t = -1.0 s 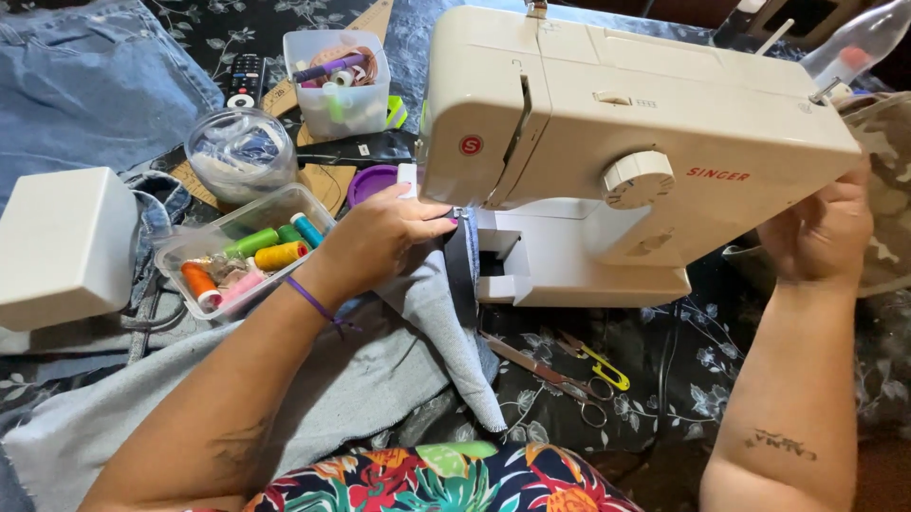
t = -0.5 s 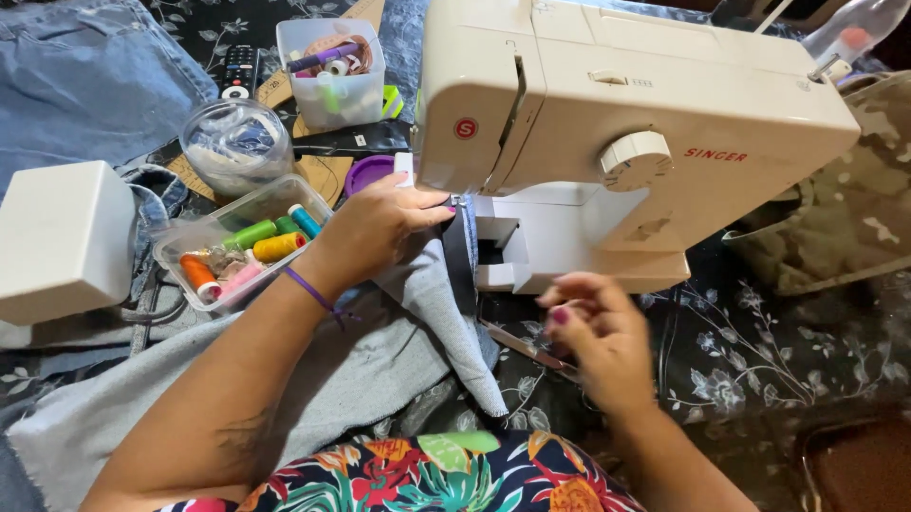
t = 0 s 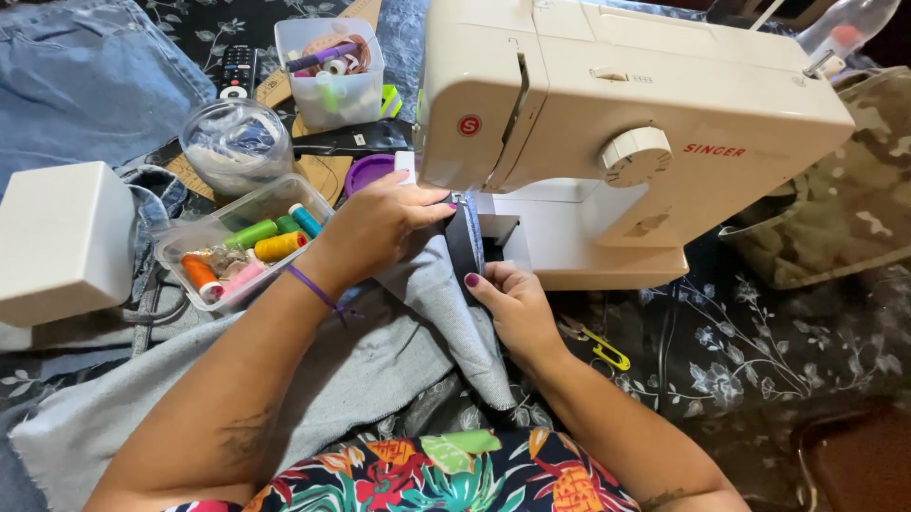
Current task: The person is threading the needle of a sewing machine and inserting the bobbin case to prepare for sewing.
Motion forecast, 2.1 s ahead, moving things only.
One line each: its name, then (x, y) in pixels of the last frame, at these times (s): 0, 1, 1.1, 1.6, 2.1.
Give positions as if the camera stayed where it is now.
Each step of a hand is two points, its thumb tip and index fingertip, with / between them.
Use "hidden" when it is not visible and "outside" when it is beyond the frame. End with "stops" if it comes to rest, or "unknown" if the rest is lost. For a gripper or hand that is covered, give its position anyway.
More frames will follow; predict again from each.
light blue denim piece with black zipper: (367, 336) (368, 333) (367, 332) (357, 334) (328, 338)
left hand: (421, 219)/(456, 208) (421, 213)/(454, 200) (421, 213)/(454, 200) (418, 215)/(423, 200) (382, 422)/(392, 392)
right hand: (458, 273)/(453, 279) (466, 290)/(482, 271) (463, 291)/(479, 270) (468, 273)/(460, 290) (502, 325)/(498, 337)

